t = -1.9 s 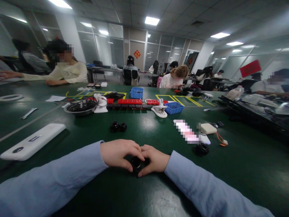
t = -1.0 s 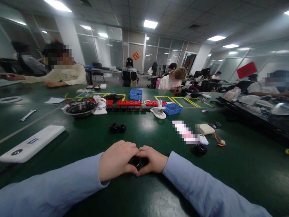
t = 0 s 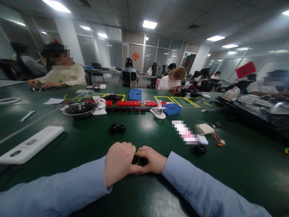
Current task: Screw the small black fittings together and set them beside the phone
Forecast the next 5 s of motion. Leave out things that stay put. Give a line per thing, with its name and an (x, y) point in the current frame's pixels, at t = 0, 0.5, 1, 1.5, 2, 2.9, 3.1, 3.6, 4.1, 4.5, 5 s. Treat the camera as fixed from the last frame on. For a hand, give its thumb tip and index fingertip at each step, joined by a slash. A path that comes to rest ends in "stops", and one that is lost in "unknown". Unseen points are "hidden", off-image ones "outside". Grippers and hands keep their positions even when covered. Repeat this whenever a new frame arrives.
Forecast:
small black threaded fitting: (137, 161) (136, 160) (136, 167) (135, 170) (136, 168) (137, 164) (138, 162) (138, 160) (137, 160) (137, 161) (135, 168)
left hand: (143, 169)/(131, 156) (145, 168)/(132, 151) (130, 179)/(145, 166) (129, 175)/(144, 168) (130, 179)/(143, 166) (136, 177)/(134, 161) (138, 173)/(131, 159) (140, 167)/(130, 157) (147, 166)/(132, 156) (141, 162)/(138, 152) (128, 175)/(144, 166)
right hand: (135, 177)/(135, 163) (135, 177)/(136, 163) (137, 183)/(134, 167) (137, 185)/(136, 169) (137, 184)/(133, 168) (134, 179)/(135, 165) (134, 177)/(137, 165) (132, 174)/(137, 163) (133, 174)/(137, 164) (134, 175)/(137, 164) (136, 183)/(136, 169)

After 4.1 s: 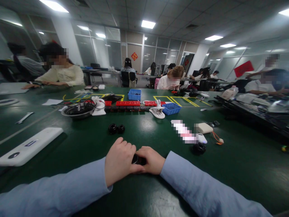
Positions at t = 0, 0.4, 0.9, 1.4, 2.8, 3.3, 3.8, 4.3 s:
small black threaded fitting: (137, 160) (137, 161) (135, 168) (135, 168) (137, 162) (137, 161) (138, 165) (135, 167)
left hand: (147, 166)/(131, 156) (141, 162)/(138, 152) (128, 175)/(144, 166) (129, 176)/(139, 166) (139, 170)/(130, 157) (143, 167)/(129, 157) (135, 166)/(140, 155) (127, 172)/(143, 163)
right hand: (133, 174)/(136, 164) (133, 175)/(136, 164) (136, 183)/(136, 169) (136, 183)/(135, 169) (133, 178)/(138, 165) (133, 177)/(137, 164) (135, 179)/(138, 166) (136, 181)/(136, 166)

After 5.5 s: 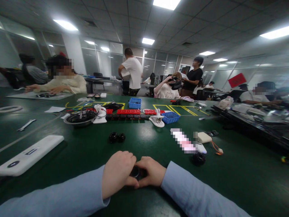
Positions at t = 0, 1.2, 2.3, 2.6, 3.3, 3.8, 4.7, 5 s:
small black threaded fitting: (137, 174) (138, 173) (135, 175) (136, 174) (137, 172) (137, 172) (136, 180) (136, 179)
left hand: (138, 187)/(131, 169) (142, 177)/(131, 162) (132, 185)/(136, 172) (133, 186)/(134, 170) (138, 183)/(130, 169) (140, 184)/(130, 168) (128, 187)/(144, 177) (130, 188)/(140, 176)
right hand: (134, 191)/(137, 176) (135, 190)/(138, 177) (135, 191)/(137, 177) (135, 190)/(137, 176) (134, 191)/(138, 176) (135, 190)/(139, 177) (137, 196)/(138, 180) (137, 196)/(139, 180)

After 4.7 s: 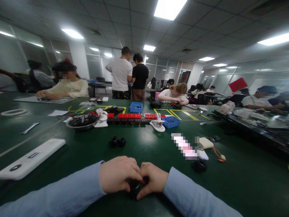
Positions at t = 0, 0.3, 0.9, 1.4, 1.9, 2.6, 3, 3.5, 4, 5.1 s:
small black threaded fitting: (135, 187) (136, 185) (138, 184) (138, 174) (138, 174) (139, 175) (139, 176) (139, 178) (134, 185) (138, 183)
left hand: (128, 193)/(144, 184) (130, 194)/(140, 182) (133, 195)/(133, 180) (137, 183)/(131, 171) (138, 183)/(131, 169) (140, 185)/(132, 169) (141, 184)/(132, 170) (143, 188)/(132, 173) (127, 189)/(141, 182) (134, 193)/(133, 178)
right hand: (136, 204)/(138, 187) (137, 204)/(139, 187) (134, 201)/(141, 187) (132, 191)/(138, 180) (133, 190)/(136, 179) (134, 189)/(137, 181) (134, 191)/(136, 180) (134, 195)/(139, 182) (133, 200)/(136, 184) (132, 201)/(140, 184)

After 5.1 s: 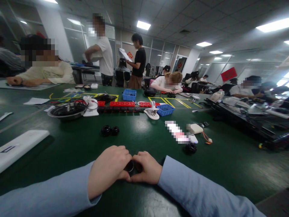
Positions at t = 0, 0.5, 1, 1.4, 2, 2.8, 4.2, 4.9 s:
left hand: (128, 178)/(127, 164) (133, 177)/(126, 164) (131, 182)/(134, 164) (123, 177)/(138, 171) (124, 181)/(132, 171) (128, 182)/(131, 168) (136, 172)/(131, 157) (122, 175)/(134, 167)
right hand: (127, 184)/(134, 169) (127, 182)/(134, 169) (127, 186)/(129, 167) (128, 186)/(129, 169) (127, 186)/(130, 169) stops

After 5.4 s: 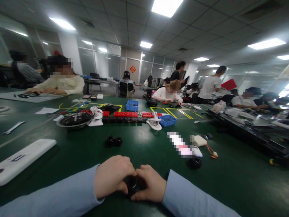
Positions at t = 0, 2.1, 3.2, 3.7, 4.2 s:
small black threaded fitting: (132, 184) (132, 196) (134, 185) (137, 179) (135, 178)
left hand: (126, 196)/(133, 182) (126, 204)/(146, 190) (132, 200)/(132, 183) (136, 187)/(130, 175) (139, 182)/(129, 174)
right hand: (130, 204)/(134, 183) (132, 216)/(130, 192) (131, 206)/(136, 186) (130, 197)/(138, 181) (131, 198)/(137, 181)

